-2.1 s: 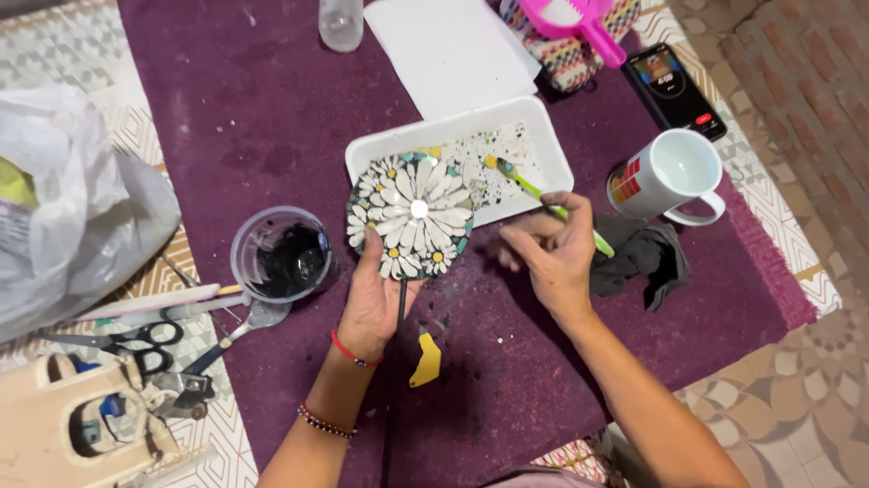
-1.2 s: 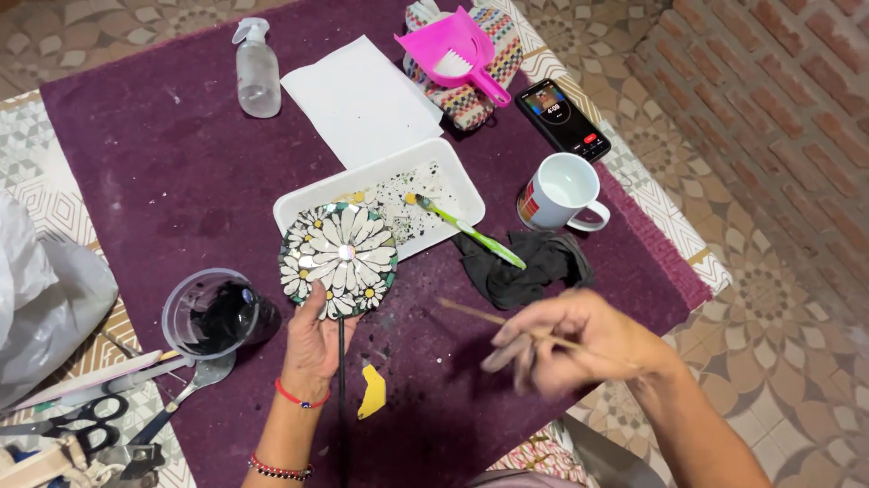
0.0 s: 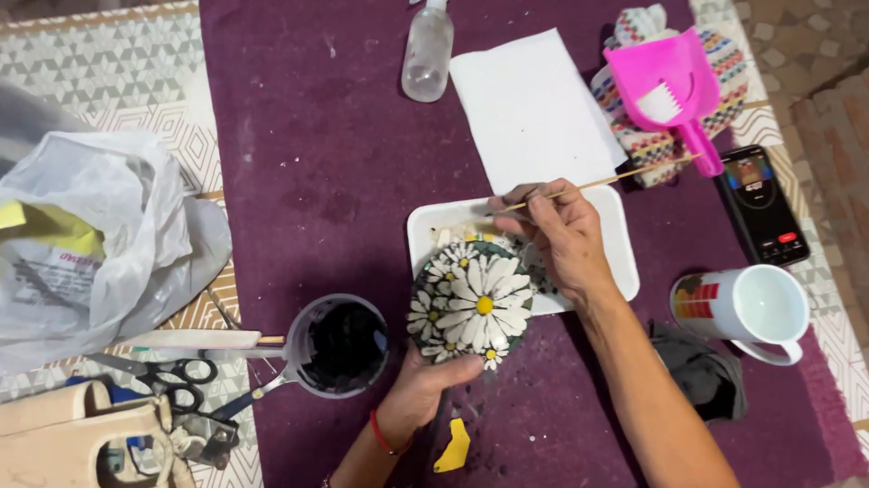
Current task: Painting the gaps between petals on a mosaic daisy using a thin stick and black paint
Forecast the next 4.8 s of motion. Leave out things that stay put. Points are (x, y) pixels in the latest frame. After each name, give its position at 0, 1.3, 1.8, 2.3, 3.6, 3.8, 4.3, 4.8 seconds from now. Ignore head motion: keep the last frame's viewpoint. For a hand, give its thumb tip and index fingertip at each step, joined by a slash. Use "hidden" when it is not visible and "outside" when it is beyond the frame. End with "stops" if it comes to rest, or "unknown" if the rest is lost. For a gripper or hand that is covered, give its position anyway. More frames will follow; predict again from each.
round daisy mosaic on a black rod: (470, 304) (479, 314) stops
thin wooden skewer: (595, 184) (559, 148) (533, 154) (537, 151) (559, 160) (546, 162) (558, 160) (553, 149)
left hand: (480, 361)/(461, 303) (492, 374)/(481, 318) (491, 373)/(492, 330) (490, 374)/(488, 329) (488, 374)/(474, 313) (488, 373)/(474, 313) (490, 374)/(478, 317) (491, 375)/(494, 331)
right hand: (534, 199)/(532, 202) (520, 212)/(508, 208) (506, 227)/(493, 211) (507, 225)/(495, 212) (507, 227)/(511, 219) (505, 228)/(503, 218) (510, 225)/(512, 215) (500, 235)/(495, 218)

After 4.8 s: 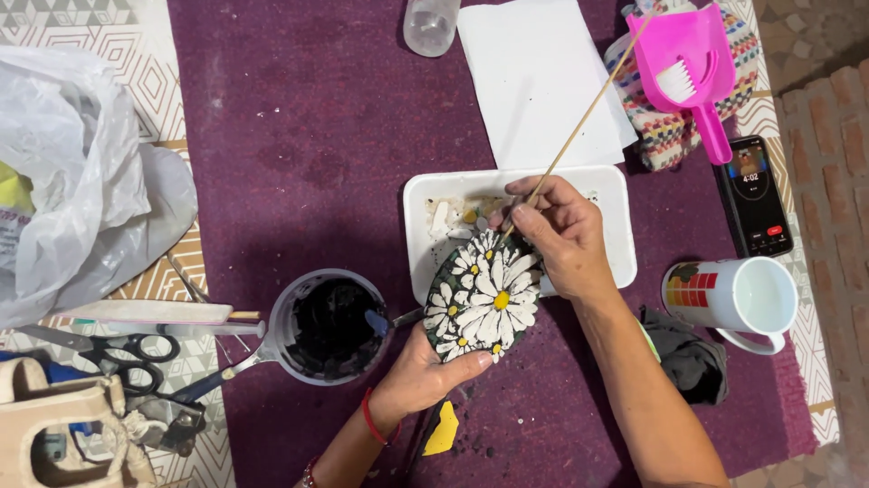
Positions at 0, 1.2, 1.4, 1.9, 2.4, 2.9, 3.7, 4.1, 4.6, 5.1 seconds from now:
thin wooden skewer: (581, 122) (563, 120) (551, 109) (565, 119) (582, 144) (574, 139) (572, 148) (570, 149) (575, 143) (594, 169)
right hand: (515, 211)/(509, 193) (506, 215)/(501, 190) (499, 225)/(489, 194) (507, 214)/(504, 195) (511, 214)/(516, 199) (496, 228)/(508, 200) (496, 230)/(513, 211) (492, 237)/(512, 212) (486, 251)/(487, 215) (490, 243)/(512, 230)

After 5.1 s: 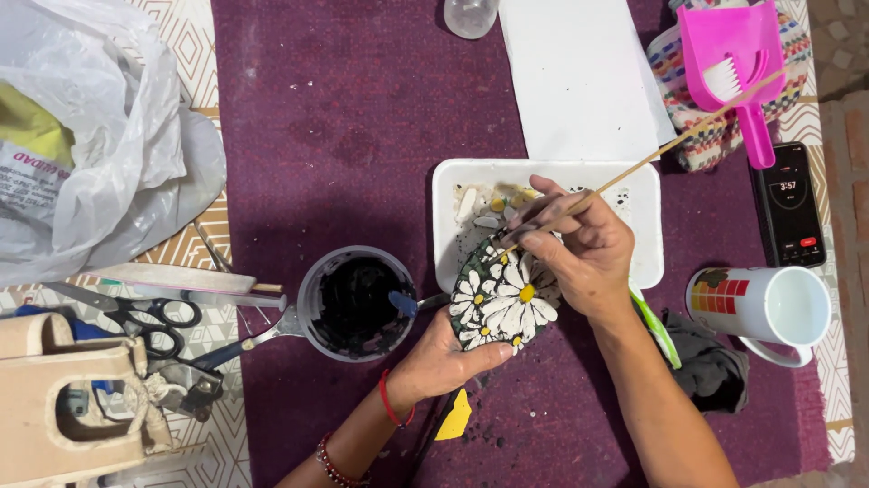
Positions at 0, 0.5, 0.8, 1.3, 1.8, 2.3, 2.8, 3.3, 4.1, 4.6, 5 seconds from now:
thin wooden skewer: (641, 164) (637, 137) (613, 133) (608, 184) (623, 141) (622, 141) (620, 141) (666, 186) (625, 177) (637, 208) (629, 270)
right hand: (524, 234)/(548, 223) (524, 246)/(534, 231) (517, 255)/(520, 230) (512, 267)/(512, 247) (519, 249)/(522, 231) (510, 262)/(513, 245) (515, 255)/(515, 236) (518, 261)/(539, 250) (504, 258)/(525, 245) (513, 263)/(538, 252) (494, 297)/(527, 292)

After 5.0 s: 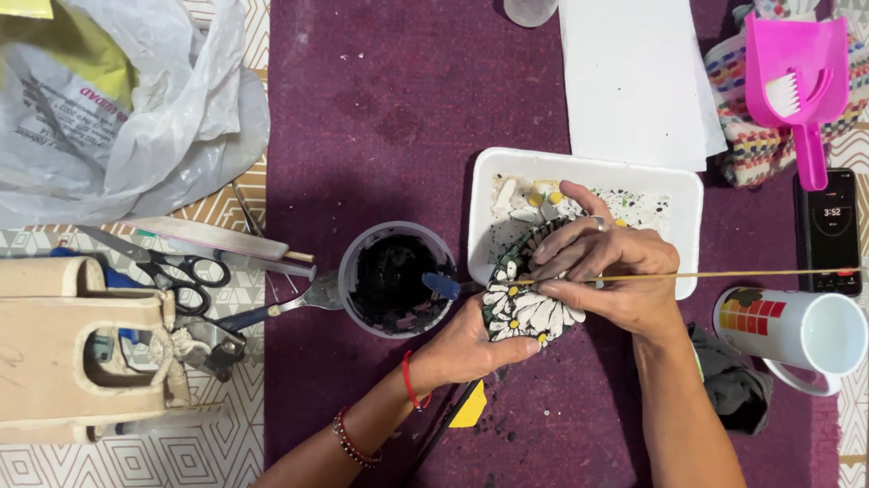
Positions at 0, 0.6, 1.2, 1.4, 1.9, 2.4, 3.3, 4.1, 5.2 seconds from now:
thin wooden skewer: (686, 275) (685, 273) (692, 268) (699, 269) (713, 375) (566, 433) (564, 434) (582, 441) (592, 436)
left hand: (540, 342)/(547, 316) (542, 341)/(547, 312) (538, 343)/(545, 312) (540, 343)/(547, 312) (531, 344)/(533, 278) (523, 343)/(540, 303) (533, 337)/(544, 289) (522, 340)/(540, 307) (531, 340)/(543, 300)
right hand: (535, 289)/(572, 287) (536, 288)/(573, 286) (536, 289)/(572, 287) (545, 277)/(576, 274) (600, 301)/(589, 295) (525, 366)/(526, 362) (514, 361)/(516, 352) (520, 375)/(526, 366) (534, 365)/(530, 368)

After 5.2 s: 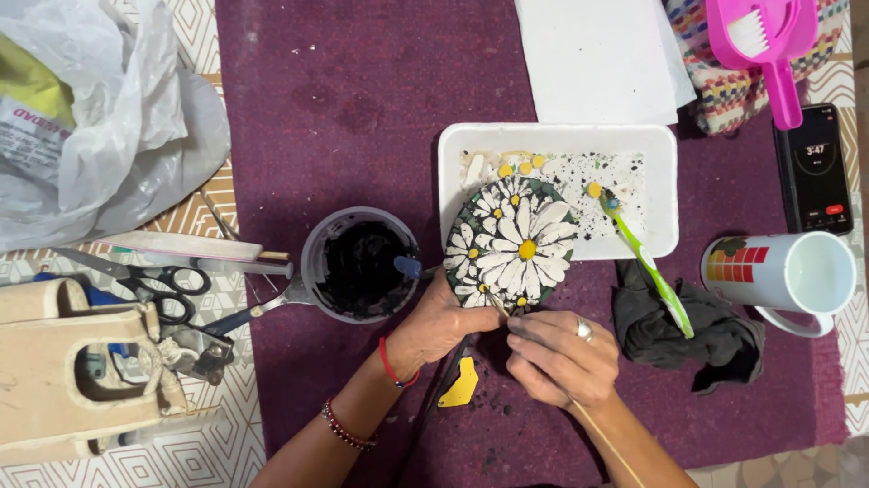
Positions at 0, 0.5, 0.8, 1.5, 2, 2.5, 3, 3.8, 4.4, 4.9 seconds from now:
thin wooden skewer: (573, 401) (567, 407) (574, 412) (564, 414) (574, 417) (571, 414) (589, 412) (668, 371) (632, 373) (647, 376)
left hand: (509, 315)/(517, 273) (509, 314)/(518, 268) (504, 318)/(504, 247) (480, 315)/(499, 249) (476, 319)/(494, 248) (477, 318)/(494, 249) (485, 314)/(494, 243) (500, 317)/(487, 251) stops
right hand: (512, 338)/(508, 341) (505, 350)/(509, 340) (514, 349)/(513, 344) (510, 363)/(511, 357) (529, 353)/(526, 357) (528, 350)/(525, 354) (542, 346)/(542, 340) (562, 305)/(577, 314) (550, 300)/(565, 309) (555, 301)/(571, 313)

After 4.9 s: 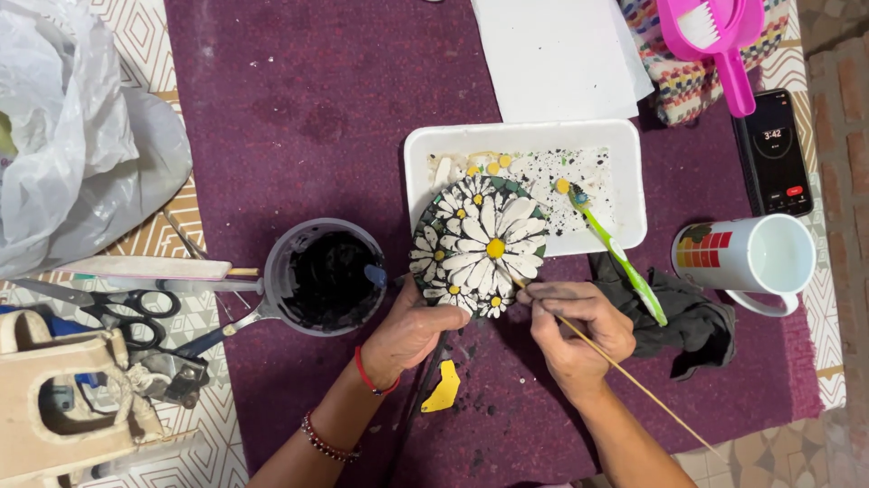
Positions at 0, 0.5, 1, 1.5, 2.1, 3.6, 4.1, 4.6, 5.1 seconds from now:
thin wooden skewer: (618, 366) (618, 360) (625, 348) (643, 220) (663, 261) (675, 252) stops
left hand: (473, 321)/(464, 254) (476, 320)/(466, 252) (477, 320)/(461, 252) (500, 304)/(475, 244) (493, 314)/(476, 247) (495, 311)/(486, 260) stops
right hand: (525, 298)/(542, 308) (527, 294)/(541, 304) (556, 291)/(576, 288) (555, 227)/(580, 208) (547, 263)/(564, 262) (524, 264)/(550, 266) stops

